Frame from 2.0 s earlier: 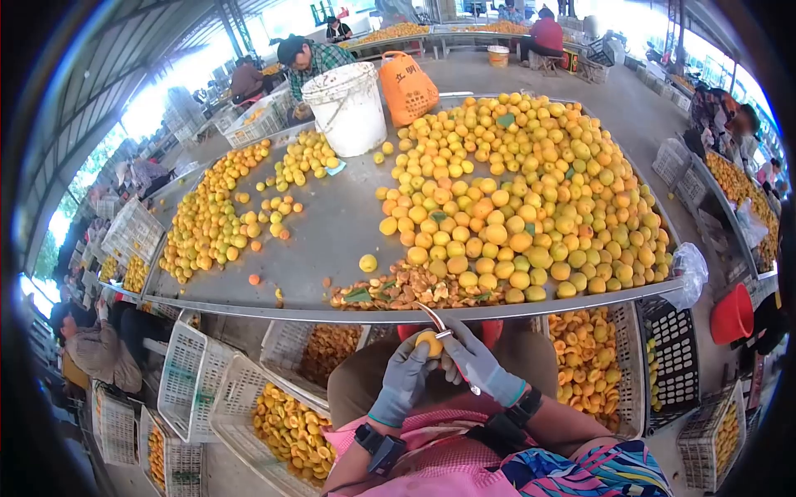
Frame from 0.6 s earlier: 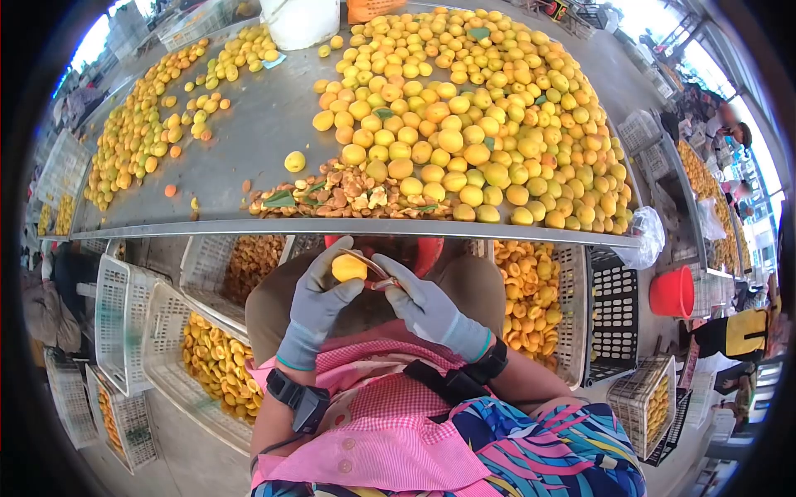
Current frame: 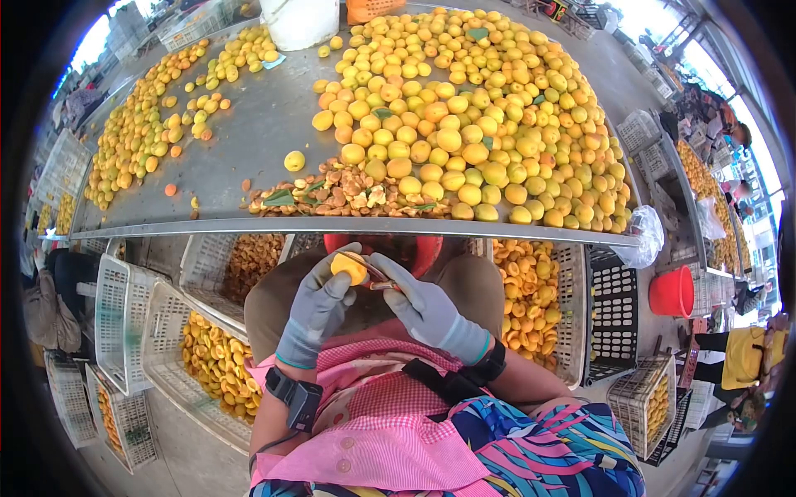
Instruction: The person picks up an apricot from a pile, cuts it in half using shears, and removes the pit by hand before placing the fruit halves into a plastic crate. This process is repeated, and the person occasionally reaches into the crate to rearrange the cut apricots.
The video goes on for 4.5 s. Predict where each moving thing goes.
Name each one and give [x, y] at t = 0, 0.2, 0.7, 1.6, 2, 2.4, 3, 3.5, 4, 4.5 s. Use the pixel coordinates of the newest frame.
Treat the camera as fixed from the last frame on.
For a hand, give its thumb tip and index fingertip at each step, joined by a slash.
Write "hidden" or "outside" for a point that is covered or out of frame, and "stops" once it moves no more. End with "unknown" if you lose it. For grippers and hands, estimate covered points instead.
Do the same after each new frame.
yellow-orange apricot: [350, 267] [351, 268] [354, 273] [361, 260] [355, 256] [367, 253] stops
left hand: [346, 275]/[354, 248] [348, 276]/[356, 249] [351, 280]/[355, 254] [357, 265]/[372, 254] [363, 266]/[366, 244] [372, 263]/[367, 237] [369, 264]/[362, 240] [366, 261]/[366, 239] [370, 262]/[362, 240] [373, 267]/[362, 237]
right hand: [387, 297]/[381, 252] [387, 299]/[382, 255] [382, 293]/[374, 251] [387, 292]/[388, 243] [380, 288]/[380, 237] [387, 287]/[392, 234] stops

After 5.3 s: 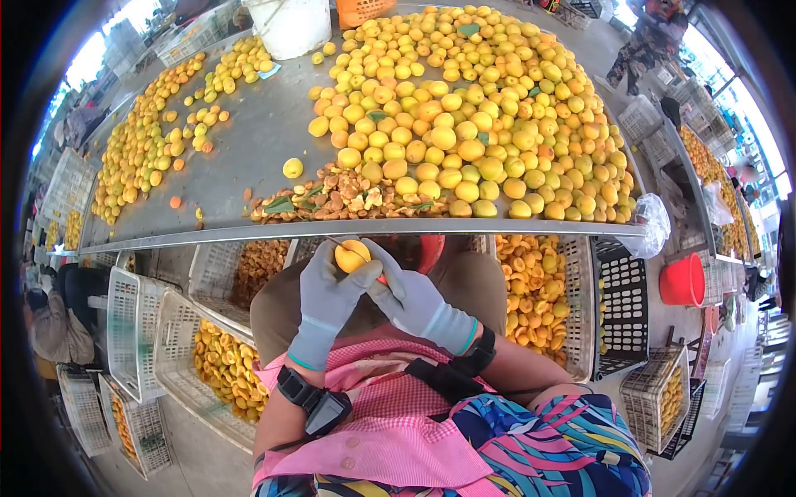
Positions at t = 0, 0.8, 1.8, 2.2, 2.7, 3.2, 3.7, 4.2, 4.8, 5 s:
red-handled curved knife: [377, 275] [433, 262] [477, 283] [463, 210] [497, 193] [471, 230] [427, 241] [391, 218] [416, 215] [411, 221]
yellow-orange apricot: [352, 256] [389, 260] [451, 280] [386, 253] [389, 261] [390, 261] [386, 267] [390, 275] [397, 284] [392, 287]
left hand: [372, 264]/[357, 246] [369, 269]/[378, 245] [452, 278]/[454, 264] [389, 256]/[392, 236] [413, 267]/[406, 245] [421, 264]/[410, 246] [411, 272]/[400, 246] [422, 284]/[411, 261] [427, 303]/[428, 291] [424, 305]/[425, 294]
right hand: [368, 287]/[373, 238] [435, 269]/[423, 251] [481, 293]/[464, 280] [448, 211]/[439, 214] [475, 172]/[459, 203] [427, 223]/[431, 219] [384, 241]/[391, 230] [365, 235]/[362, 232] [396, 224]/[397, 258] [392, 229]/[394, 267]

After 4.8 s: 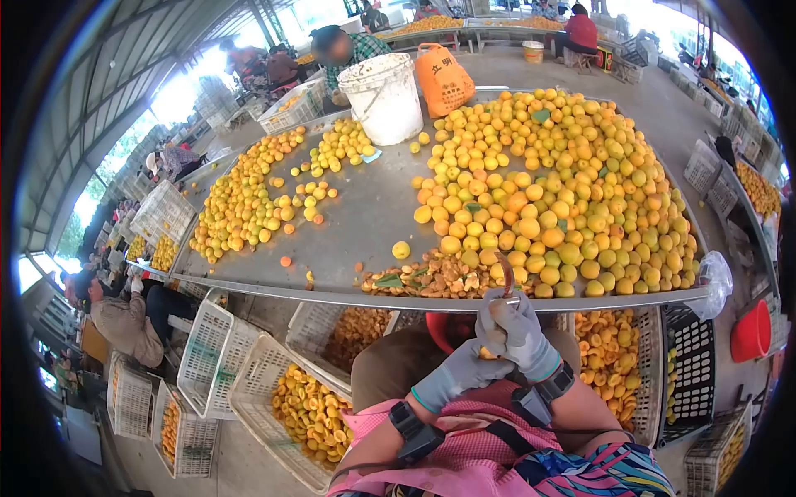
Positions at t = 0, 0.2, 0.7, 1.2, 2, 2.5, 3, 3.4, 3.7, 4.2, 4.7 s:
red-handled curved knife: [507, 297] [504, 301] [544, 284] [497, 316] [477, 316] [480, 309] [636, 347] [585, 258] [558, 217] [540, 217] [542, 222]
yellow-orange apricot: [488, 352] [484, 353] [473, 338] [465, 328] [451, 327] [459, 324] hidden hidden hidden hidden hidden
left hand: [510, 367]/[513, 358] [508, 367]/[510, 360] [489, 347]/[492, 330] [472, 339]/[473, 314] [455, 333]/[456, 316] [463, 329]/[469, 316] [492, 324]/[505, 318] [467, 285]/[474, 281] [510, 288]/[517, 277] [491, 290]/[491, 281] [451, 261]/[442, 240]
right hand: [494, 304]/[492, 329] [491, 306]/[490, 334] [535, 273]/[520, 283] [488, 316]/[485, 322] [472, 329]/[468, 323] [468, 323]/[468, 320] [625, 350]/[625, 344] [575, 263]/[574, 259] [544, 225]/[549, 216] [528, 221]/[534, 216] [530, 225]/[537, 221]

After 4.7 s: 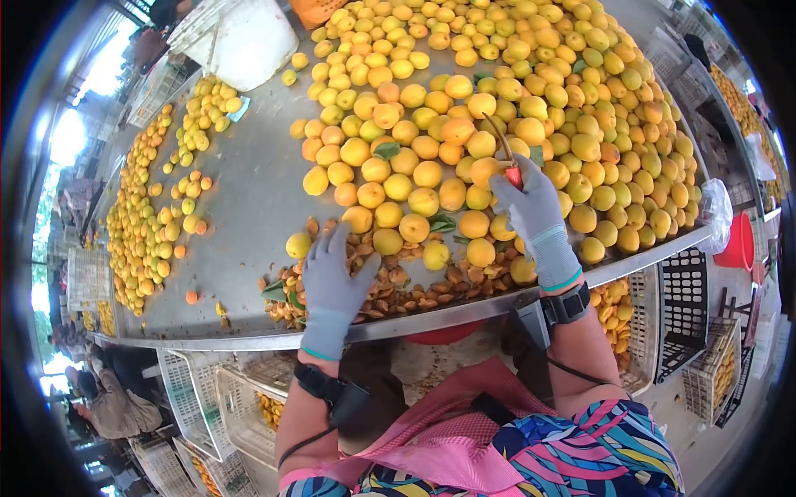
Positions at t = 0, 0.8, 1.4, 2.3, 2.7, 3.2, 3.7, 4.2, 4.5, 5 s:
red-handled curved knife: [511, 168] [492, 174] [497, 180] [425, 243] [431, 238] [450, 231] [456, 222] [468, 220] [439, 232] [431, 245]
large yellow-orange apricot: [488, 173] [477, 186] [468, 194] [370, 229] [376, 226] [403, 232] [409, 238] [390, 225] [403, 235] [407, 244]
left hand: [374, 260]/[351, 231] [392, 273]/[374, 245] [417, 243]/[398, 215] [332, 229]/[384, 204] [333, 234]/[385, 205] [367, 235]/[399, 209] [401, 252]/[402, 210] [362, 235]/[391, 198] [370, 244]/[403, 206] [382, 256]/[408, 222]
right hand: [493, 180]/[501, 162] [477, 194]/[488, 168] [473, 199]/[473, 177] [418, 258]/[417, 214] [423, 256]/[417, 222] [424, 247]/[428, 207] [436, 242]/[426, 202] [450, 231]/[446, 194] [432, 244]/[431, 203] [419, 254]/[423, 201]

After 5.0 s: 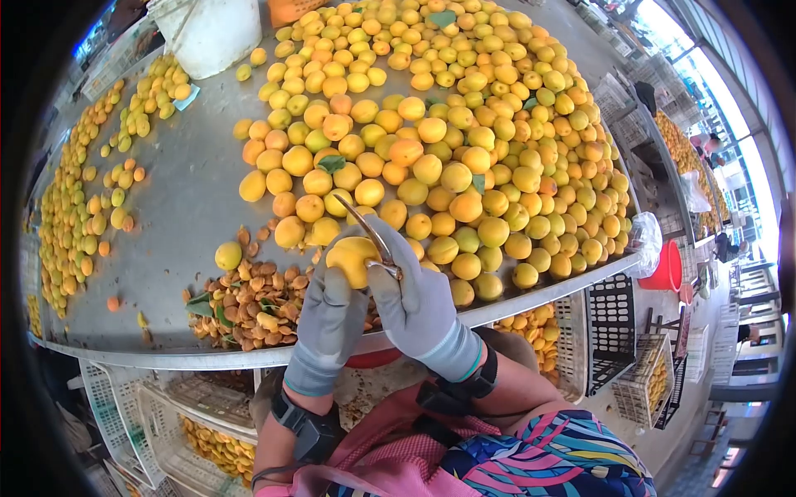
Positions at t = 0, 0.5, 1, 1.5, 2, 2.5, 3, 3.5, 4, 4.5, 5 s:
red-handled curved knife: [387, 262] [385, 247] [384, 259] [369, 269] [350, 280] [352, 295] [353, 292] [374, 265] [366, 275] stops
large yellow-orange apricot: [353, 261] [348, 255] [332, 246] [289, 243] [284, 248] [285, 239] [288, 242] [296, 242] [319, 252] [324, 253] [326, 253]
left hand: [331, 272]/[355, 239] [339, 264]/[346, 228] [298, 247]/[338, 225] [262, 253]/[291, 213] [257, 265]/[289, 219] [288, 252]/[275, 212] [308, 259]/[270, 223] [272, 252]/[296, 226] [296, 262]/[321, 230] [296, 260]/[323, 231] [304, 259]/[325, 234]
right hand: [373, 272]/[382, 217] [382, 251]/[378, 212] [383, 263]/[365, 239] [369, 283]/[358, 270] [355, 292]/[349, 307] [369, 272]/[347, 311] [370, 271]/[351, 302] [374, 271]/[362, 242] [357, 291]/[363, 227] stops

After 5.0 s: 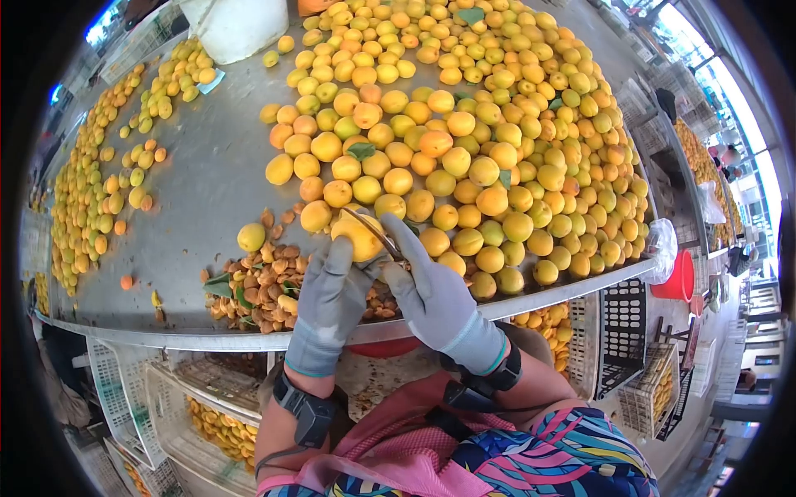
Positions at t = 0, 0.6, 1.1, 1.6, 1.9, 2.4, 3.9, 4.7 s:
red-handled curved knife: [397, 257] [397, 259] [392, 261] [392, 260] [395, 260] [397, 261] [386, 267] [386, 281]
large yellow-orange apricot: [357, 236] [365, 245] [360, 245] [361, 238] [363, 242] [361, 243] [351, 247] [350, 262]
left hand: [335, 240]/[357, 218] [370, 258]/[369, 216] [375, 261]/[367, 219] [366, 254]/[355, 217] [369, 255]/[356, 214] [376, 262]/[355, 217] [372, 258]/[346, 219] [374, 268]/[355, 239]
right hand: [388, 277]/[402, 215] [392, 281]/[403, 215] [381, 281]/[391, 214] [378, 278]/[393, 213] [384, 279]/[395, 212] [384, 281]/[392, 215] [375, 287]/[381, 214] [383, 297]/[375, 227]

